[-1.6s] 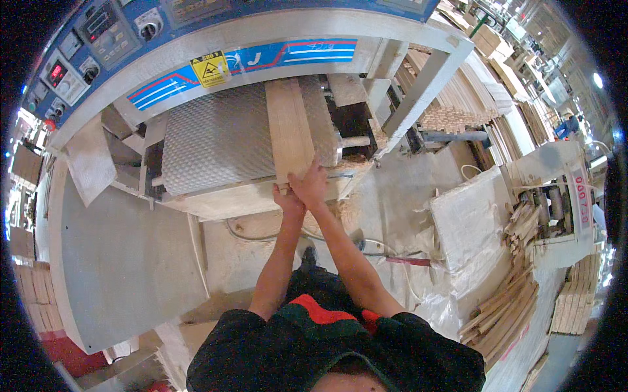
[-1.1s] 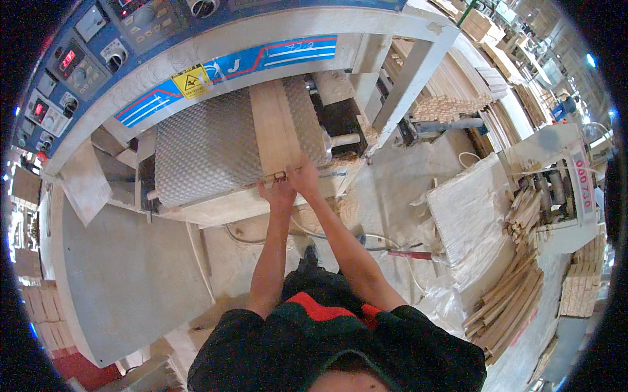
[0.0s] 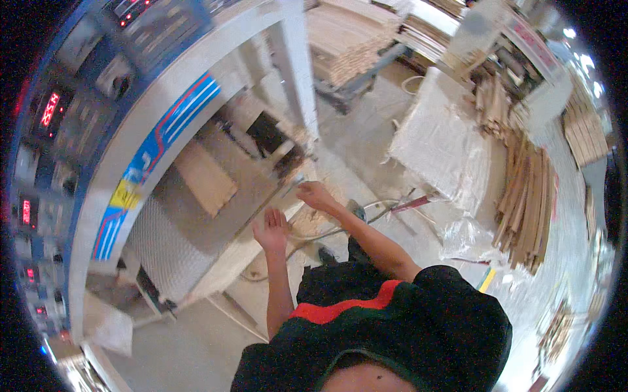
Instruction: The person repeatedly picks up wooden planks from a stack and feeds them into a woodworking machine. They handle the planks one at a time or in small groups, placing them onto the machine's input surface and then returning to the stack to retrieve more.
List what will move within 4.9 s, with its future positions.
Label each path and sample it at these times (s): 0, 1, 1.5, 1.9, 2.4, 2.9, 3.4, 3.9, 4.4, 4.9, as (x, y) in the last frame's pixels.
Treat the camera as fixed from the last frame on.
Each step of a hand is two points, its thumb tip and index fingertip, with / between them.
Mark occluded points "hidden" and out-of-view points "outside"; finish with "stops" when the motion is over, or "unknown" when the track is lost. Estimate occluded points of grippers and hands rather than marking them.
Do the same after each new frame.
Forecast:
bunch of light wooden planks: hidden (374, 7) (357, 9) (351, 15) (350, 27) (348, 28) (344, 29) (347, 41) stops
left hand: (252, 221)/(266, 210) (333, 172)/(333, 180) (339, 171)/(340, 179) (330, 90)/(323, 95) (327, 73)/(322, 75) (336, 101)/(337, 105) (343, 105)/(343, 108) (360, 64)/(356, 69) stops
right hand: (298, 196)/(300, 187) (385, 22)/(397, 20) (374, 14)/(387, 14) (371, 20)/(382, 20) (357, 36)/(368, 31) (367, 43)/(372, 53) (373, 44)/(375, 53) (387, 66)/(386, 74) (380, 58)/(379, 60) (382, 61)/(380, 65)

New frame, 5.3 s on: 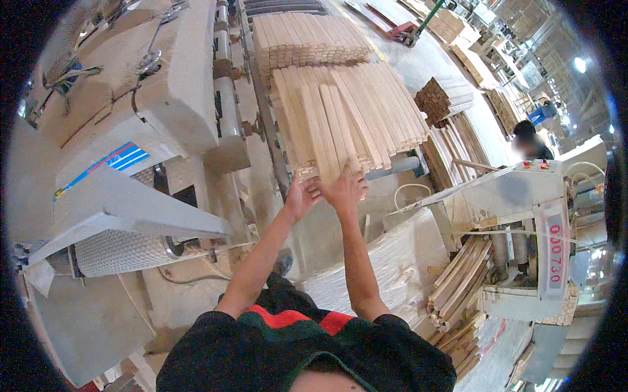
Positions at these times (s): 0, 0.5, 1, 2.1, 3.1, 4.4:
bunch of light wooden planks: (329, 132) (321, 192) (240, 331) (133, 238) (137, 228) hidden
left hand: (299, 170)/(319, 176) (295, 183)/(323, 187) (218, 297)/(244, 306) (140, 278)/(155, 270) (144, 267)/(159, 260) (214, 266)/(221, 265)
right hand: (319, 183)/(352, 161) (304, 254)/(338, 237) (243, 382)/(266, 375) (141, 278)/(149, 261) (164, 278)/(177, 268) (364, 156)/(383, 154)

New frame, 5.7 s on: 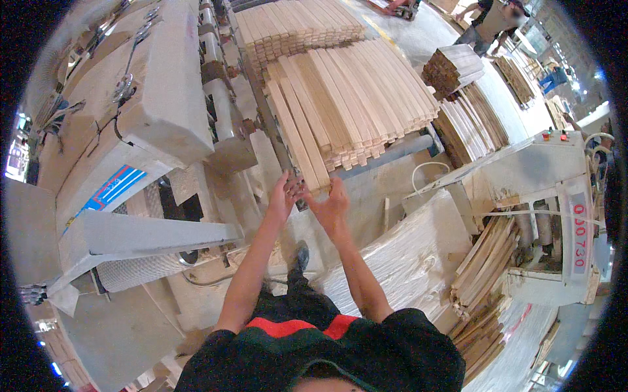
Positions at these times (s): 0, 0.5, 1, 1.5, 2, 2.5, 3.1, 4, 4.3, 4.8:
bunch of light wooden planks: (297, 132) (313, 128) (307, 110) (323, 106) (301, 244) (187, 326) (136, 272) (135, 254) (136, 257) (138, 249)
left hand: (284, 175)/(292, 173) (315, 141)/(318, 140) (315, 159)/(316, 159) (282, 201)/(288, 200) (291, 199)/(322, 199) (187, 282)/(204, 277) (161, 291)/(175, 279) (155, 276)/(167, 264) (158, 279)/(174, 269) (218, 284)/(227, 288)
right hand: (307, 193)/(329, 178) (322, 195)/(344, 182) (323, 152)/(356, 138) (320, 149)/(354, 126) (297, 292)/(332, 275) (227, 355)/(246, 343) (158, 298)/(169, 280) (160, 279)/(170, 263) (176, 284)/(185, 275) (276, 247)/(290, 242)

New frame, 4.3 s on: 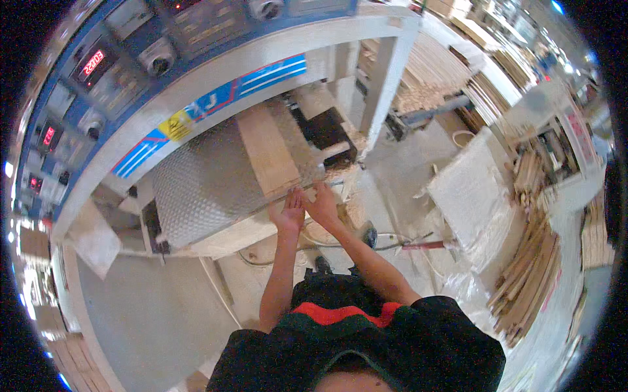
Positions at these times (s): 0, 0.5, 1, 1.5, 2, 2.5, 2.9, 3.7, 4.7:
bunch of light wooden planks: (269, 152) (277, 140) (277, 140) hidden hidden hidden hidden hidden hidden
bunch of light wooden planks: hidden hidden (412, 63) (408, 61) (409, 66) (413, 65) (415, 68) (430, 174) (267, 159)
left hand: (268, 203)/(290, 190) (334, 209)/(341, 215) (357, 187)/(360, 192) (359, 181)/(361, 184) (360, 177)/(363, 181) (366, 179)/(369, 182) (371, 175)/(374, 177) (394, 168)/(414, 170) (270, 212)/(288, 197)
right hand: (304, 195)/(316, 183) (401, 150)/(408, 149) (415, 85)/(437, 84) (412, 85)/(435, 84) (414, 95)/(436, 91) (414, 98)/(432, 86) (412, 100)/(428, 86) (433, 246)/(454, 213) (270, 206)/(295, 171)

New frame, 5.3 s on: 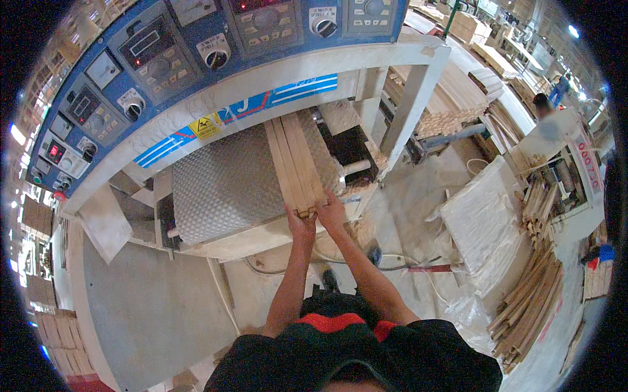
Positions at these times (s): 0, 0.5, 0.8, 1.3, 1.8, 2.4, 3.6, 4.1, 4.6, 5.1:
bunch of light wooden planks: (294, 165) (298, 155) (292, 156) (300, 147) (300, 147) hidden hidden hidden hidden hidden
bunch of light wooden planks: hidden hidden hidden hidden (444, 89) (447, 89) (458, 116) (466, 165) (367, 200) (301, 185)
left hand: (288, 204)/(296, 196) (287, 192)/(297, 185) (289, 193)/(302, 190) (327, 218)/(332, 219) (361, 208)/(360, 211) (374, 199)/(372, 204) (424, 147)/(439, 153) (440, 163)/(453, 176) (325, 195)/(349, 187) (280, 230)/(310, 221)
right hand: (316, 201)/(326, 191) (318, 189)/(323, 178) (314, 191)/(319, 184) (391, 189)/(393, 190) (452, 120)/(470, 121) (453, 113)/(471, 111) (448, 158)/(468, 144) (447, 233)/(474, 211) (385, 273)/(411, 241) (305, 243)/(335, 212)

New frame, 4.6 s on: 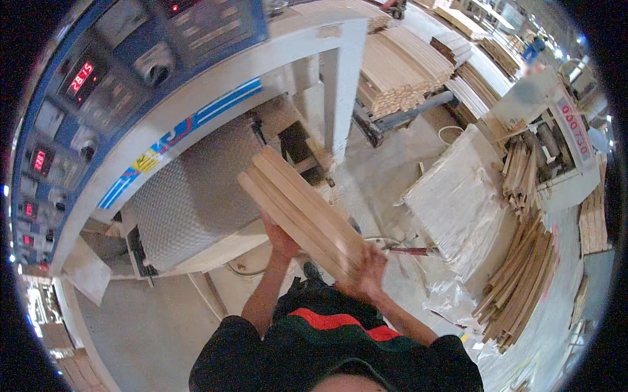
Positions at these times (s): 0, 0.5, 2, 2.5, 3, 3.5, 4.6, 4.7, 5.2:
bunch of light wooden planks: (299, 214) (236, 205) (221, 184) (223, 174) (232, 165) (232, 165) hidden hidden hidden
bunch of light wooden planks: hidden hidden hidden hidden hidden (411, 57) (414, 55) (416, 62) (426, 87)
left hand: (259, 212)/(288, 195) (232, 248)/(261, 233) (227, 225)/(238, 211) (231, 223)/(245, 210) (301, 219)/(309, 221) (331, 198)/(336, 200) (349, 187)/(351, 191) (354, 179)/(355, 184) (386, 128)/(399, 137)
right hand: (342, 278)/(363, 244) (255, 258)/(277, 225) (258, 211)/(262, 197) (266, 212)/(272, 200) (367, 170)/(370, 168) (421, 91)/(438, 84) (410, 87)/(423, 72) (409, 91)/(426, 79) (416, 126)/(436, 110)

